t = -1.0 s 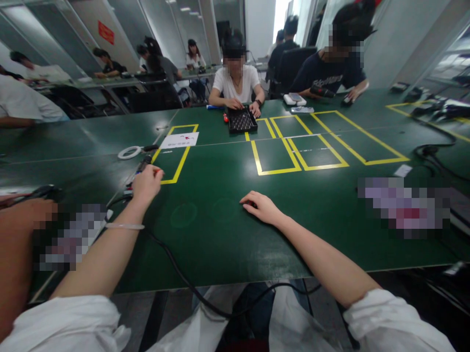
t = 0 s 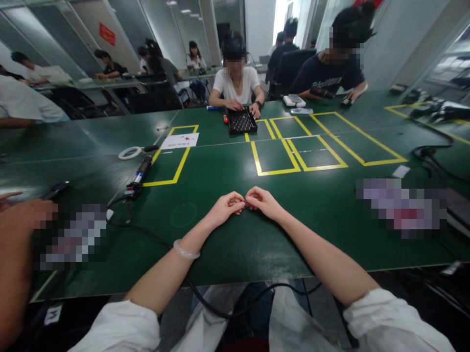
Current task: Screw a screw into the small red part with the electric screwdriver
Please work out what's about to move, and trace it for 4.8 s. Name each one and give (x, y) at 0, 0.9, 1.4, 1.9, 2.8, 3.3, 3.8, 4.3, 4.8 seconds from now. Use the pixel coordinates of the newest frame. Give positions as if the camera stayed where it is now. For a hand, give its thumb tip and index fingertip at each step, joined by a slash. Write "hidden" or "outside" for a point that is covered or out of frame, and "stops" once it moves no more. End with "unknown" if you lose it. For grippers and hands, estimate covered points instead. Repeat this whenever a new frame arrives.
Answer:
black corded electric screwdriver: (140, 176) (140, 176) (143, 176) (203, 177) (242, 186) (243, 185) (241, 185) (180, 178) (154, 174)
left hand: (247, 205)/(244, 203) (190, 183)/(183, 172) (152, 191)/(142, 188) (214, 193)/(204, 184) (248, 210)/(242, 190) (249, 207)/(242, 189) (243, 204)/(236, 187) (183, 194)/(173, 184) (160, 185)/(146, 181)

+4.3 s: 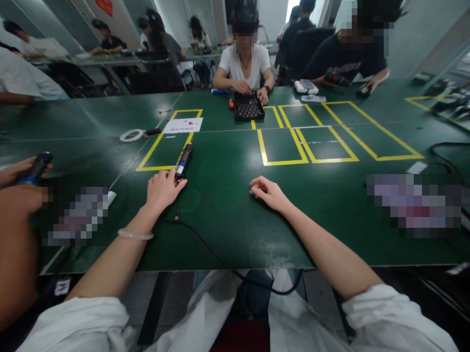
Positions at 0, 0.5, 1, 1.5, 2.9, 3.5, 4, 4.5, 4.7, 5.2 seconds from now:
black corded electric screwdriver: (183, 163) (156, 157) (154, 156) (154, 158) (154, 158) (154, 158) (154, 158) (156, 157) (161, 158) (220, 163)
small red part: hidden hidden hidden (191, 162) (248, 191) stops
left hand: (185, 180)/(175, 169) (162, 169)/(148, 164) (159, 169)/(150, 169) (190, 160)/(190, 160) (252, 195)/(248, 191) (251, 196)/(246, 190) (212, 172)/(206, 160) (165, 174)/(155, 166) (172, 175)/(160, 166) (227, 185)/(221, 169)

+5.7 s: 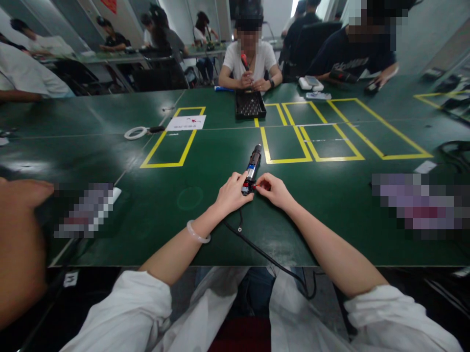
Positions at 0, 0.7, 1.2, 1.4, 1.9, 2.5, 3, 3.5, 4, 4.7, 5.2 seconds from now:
black corded electric screwdriver: (251, 170) (254, 170) (254, 170) (254, 169) (217, 162) (159, 153) stops
small red part: (254, 187) (251, 188) (250, 188) (249, 188) (210, 181) (181, 171) (159, 164) (179, 163) (201, 162) (250, 186) (252, 185)
left hand: (252, 194)/(249, 173) (251, 194)/(250, 173) (254, 190)/(249, 171) (252, 190)/(248, 171) (215, 181)/(208, 166) (165, 164)/(154, 160) (164, 166)/(155, 162) (163, 163)/(156, 160) (202, 161)/(201, 159) (252, 185)/(255, 174) (252, 194)/(253, 181)

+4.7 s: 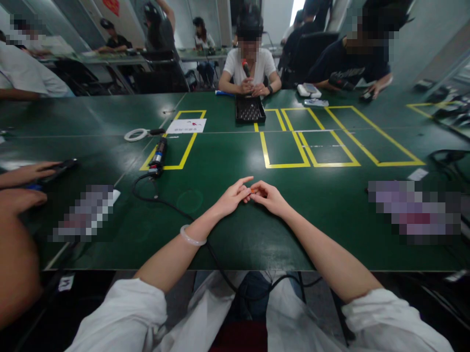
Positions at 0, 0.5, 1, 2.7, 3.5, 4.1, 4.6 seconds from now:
black corded electric screwdriver: (158, 155) (158, 155) (158, 155) hidden (246, 178) stops
left hand: (252, 190)/(254, 178) (252, 198)/(253, 185) (252, 195)/(252, 189) unknown

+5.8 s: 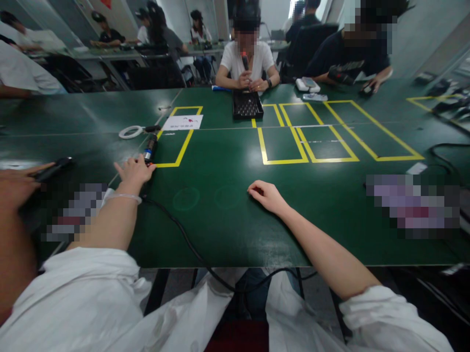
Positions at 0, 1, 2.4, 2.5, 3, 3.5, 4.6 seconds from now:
small red part: hidden (221, 174) (246, 189) stops
left hand: (156, 165)/(143, 160) (222, 165)/(226, 164) (246, 191)/(245, 191) (246, 190)/(245, 192) (247, 192)/(245, 191) (247, 191)/(244, 192) (243, 185)/(244, 190)

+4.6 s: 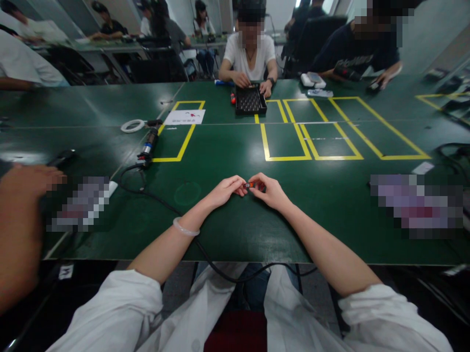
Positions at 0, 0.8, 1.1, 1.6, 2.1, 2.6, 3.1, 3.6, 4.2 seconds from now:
black corded electric screwdriver: (148, 147) (148, 147) (148, 147) (148, 146) (188, 155) (245, 170) stops
left hand: (245, 180)/(246, 186) (242, 181)/(244, 185) (196, 163)/(193, 154) (152, 166)/(143, 156) (198, 174)/(189, 161) (246, 194)/(244, 176) (247, 195)/(245, 176) (250, 190)/(244, 175) (247, 190)/(243, 172)

